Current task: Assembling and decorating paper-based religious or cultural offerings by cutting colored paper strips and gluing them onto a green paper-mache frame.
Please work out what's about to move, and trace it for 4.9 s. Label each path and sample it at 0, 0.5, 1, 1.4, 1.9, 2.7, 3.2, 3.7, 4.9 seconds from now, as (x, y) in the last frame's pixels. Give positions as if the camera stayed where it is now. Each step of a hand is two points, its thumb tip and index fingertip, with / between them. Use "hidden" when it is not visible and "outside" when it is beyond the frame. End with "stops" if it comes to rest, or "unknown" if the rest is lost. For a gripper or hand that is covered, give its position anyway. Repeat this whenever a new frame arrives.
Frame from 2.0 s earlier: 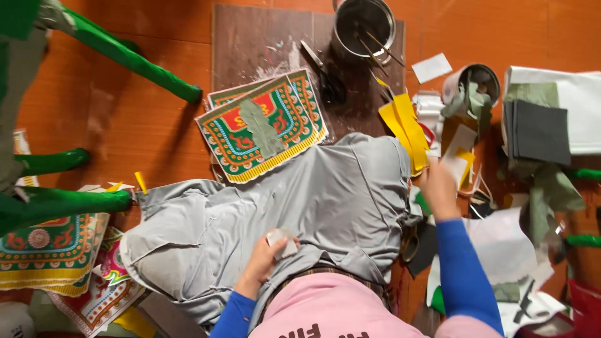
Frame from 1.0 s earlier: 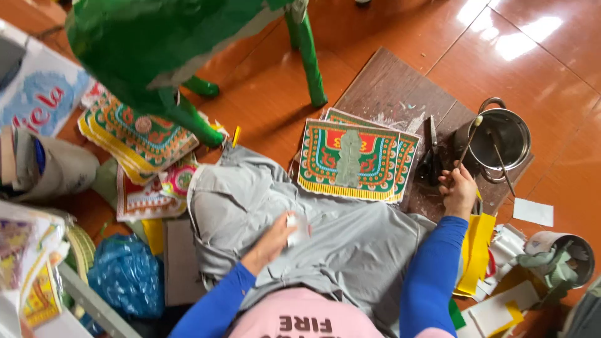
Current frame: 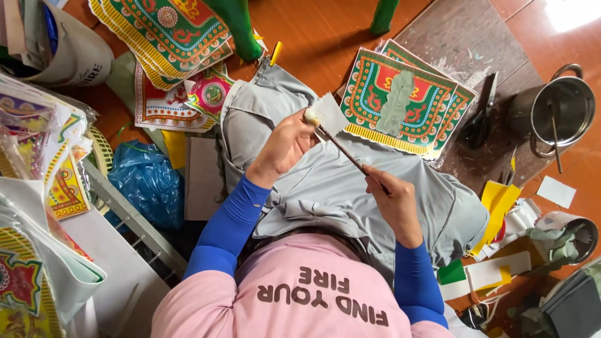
small green-and-white paper patch: (328, 115) (315, 113) (324, 124) (317, 113) (326, 126) (258, 86) (175, 5) outside outside
wooden glue brush with pale tip: (340, 147) (345, 149) (347, 140) (361, 145) (464, 133) (473, 133) hidden hidden hidden
left hand: (312, 122)/(325, 110) (297, 116)/(311, 108) (309, 128)/(317, 108) (305, 120)/(316, 96) (311, 128)/(322, 111) (245, 96)/(257, 79) (175, 12)/outside outside (173, 4)/outside
right hand: (368, 178)/(366, 166) (371, 180)/(367, 168) (367, 173)/(365, 161) (379, 175)/(377, 162) (439, 150)/(438, 139) (275, 92)/(270, 83) (202, 11)/(200, 10) outside (191, 5)/outside

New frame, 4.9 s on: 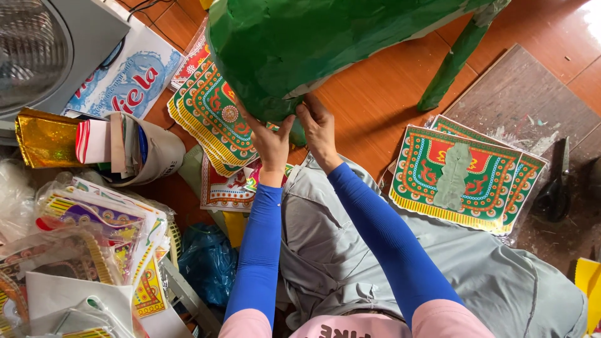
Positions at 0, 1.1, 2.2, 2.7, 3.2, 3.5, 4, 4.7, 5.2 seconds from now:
yellow paper strip with serrated edge: (590, 289) (590, 289) (590, 289) (590, 289) (590, 230) (567, 218) (550, 241) (557, 240) (551, 216)
left hand: (294, 113)/(233, 99) (268, 130)/(227, 120) (367, 212)/(371, 201) (370, 211)/(374, 202) (375, 209)/(379, 202) (374, 198)/(380, 193) (368, 202)/(372, 197) (371, 200)/(377, 197) (367, 195)/(370, 192)
right hand: (300, 106)/(302, 90) (372, 147)/(363, 137) (568, 170)/(563, 171) (550, 209)/(558, 207) (558, 216)/(559, 213) (536, 216)/(581, 220) (542, 240)/(576, 244) (568, 242)/(570, 243) (547, 216)/(568, 214)

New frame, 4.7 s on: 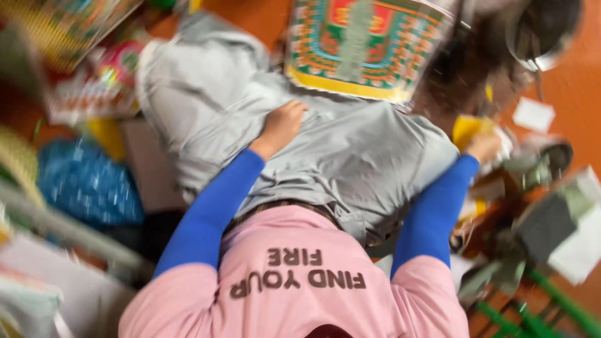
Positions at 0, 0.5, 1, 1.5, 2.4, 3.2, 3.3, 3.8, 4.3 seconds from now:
wooden glue brush with pale tip: (522, 41) (522, 41) (522, 41) (522, 41) (522, 41) (494, 27) (478, 28) outside (324, 73)
yellow paper strip with serrated edge: (471, 130) (487, 106) (512, 95) (538, 97) (492, 96) (374, 43) (372, 41) (310, 59) (315, 89)
left hand: (301, 116)/(306, 111) (295, 111)/(298, 106) (298, 108)/(301, 104) (304, 107)/(306, 104) (364, 85)/(360, 54) (305, 49)/(308, 41) (305, 50)/(306, 41) (281, 42)/(284, 42) (292, 54)/(294, 27)
right hand: (480, 130)/(481, 131) (466, 108)/(483, 103) (482, 83)/(481, 88) (500, 89)/(502, 91) (386, 71)/(390, 53) (482, 56)/(487, 43) (463, 55)/(473, 45) (465, 48)/(459, 42) (354, 110)/(352, 100)

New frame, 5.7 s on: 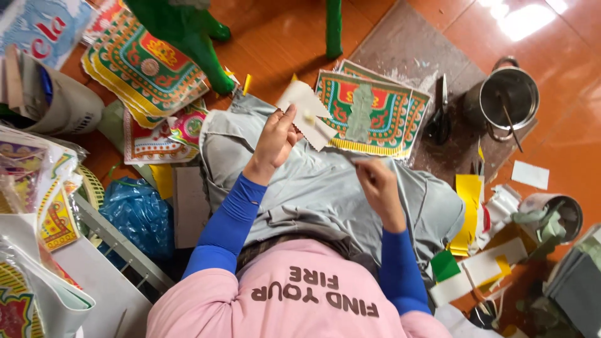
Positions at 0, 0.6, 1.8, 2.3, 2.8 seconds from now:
wooden glue brush with pale tip: (333, 143) (504, 100) (427, 110) stops
yellow paper strip with serrated edge: (307, 113) (309, 120) (193, 50) (178, 25) (182, 18)
left hand: (291, 110)/(296, 113) (298, 115)/(303, 117) (206, 96)/(235, 85) (220, 76)/(218, 73) (225, 64)/(223, 65)
right hand: (359, 168)/(357, 163) (492, 134)/(491, 126) (202, 18)/(201, 11) outside outside

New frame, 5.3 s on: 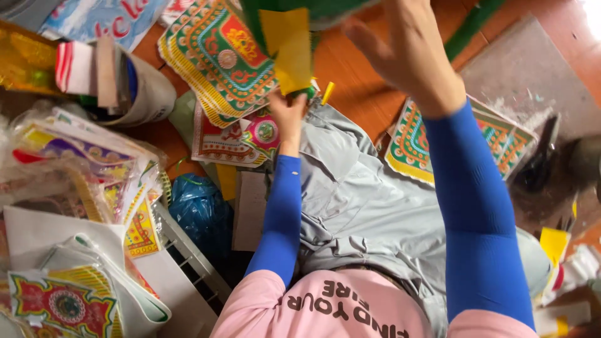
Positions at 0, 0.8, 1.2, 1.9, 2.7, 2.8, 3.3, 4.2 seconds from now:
wooden glue brush with pale tip: hidden outside (590, 148) (493, 96) (365, 33) (409, 25) (283, 50) (443, 4)
left hand: (304, 93)/(285, 80) (347, 121)/(346, 119) (345, 123)/(343, 122) (286, 91)/(257, 82) (269, 90)/(253, 87) stops
right hand: (345, 28)/outside (579, 138)/(580, 138) (581, 171)/(580, 164) (471, 141)/(469, 132) (361, 82)/(360, 72) (395, 74)/(394, 69) (308, 81)/(304, 74) (430, 57)/(436, 49)

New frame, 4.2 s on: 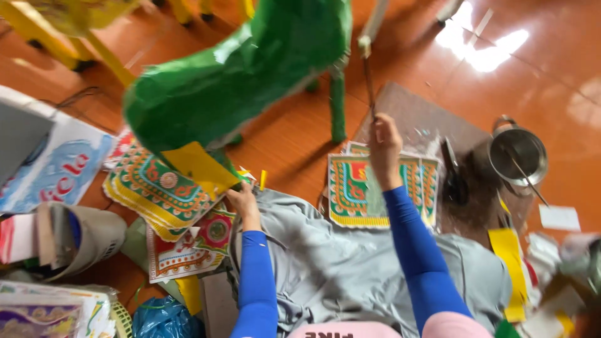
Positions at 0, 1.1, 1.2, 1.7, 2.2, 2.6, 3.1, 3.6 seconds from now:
wooden glue brush with pale tip: (369, 83) (537, 209) stops
ornate printed saddle sheet with grey patch: (373, 192) (386, 176) (390, 175) (356, 195) (319, 185) (299, 159) (294, 144) (291, 138)
left hand: (244, 179)/(231, 182) (339, 191)/(336, 180) (338, 193)/(335, 182) (333, 208)/(331, 199) (216, 206)/(224, 203) (194, 174)/(187, 180) (189, 164)/(183, 177) (188, 161)/(183, 179)
right hand: (373, 124)/(376, 117) (445, 162)/(454, 166) (452, 163)/(453, 161) (403, 206)/(399, 198) (382, 137)/(375, 146) (362, 106)/(360, 117) (350, 98)/(362, 105) (348, 93)/(361, 98)

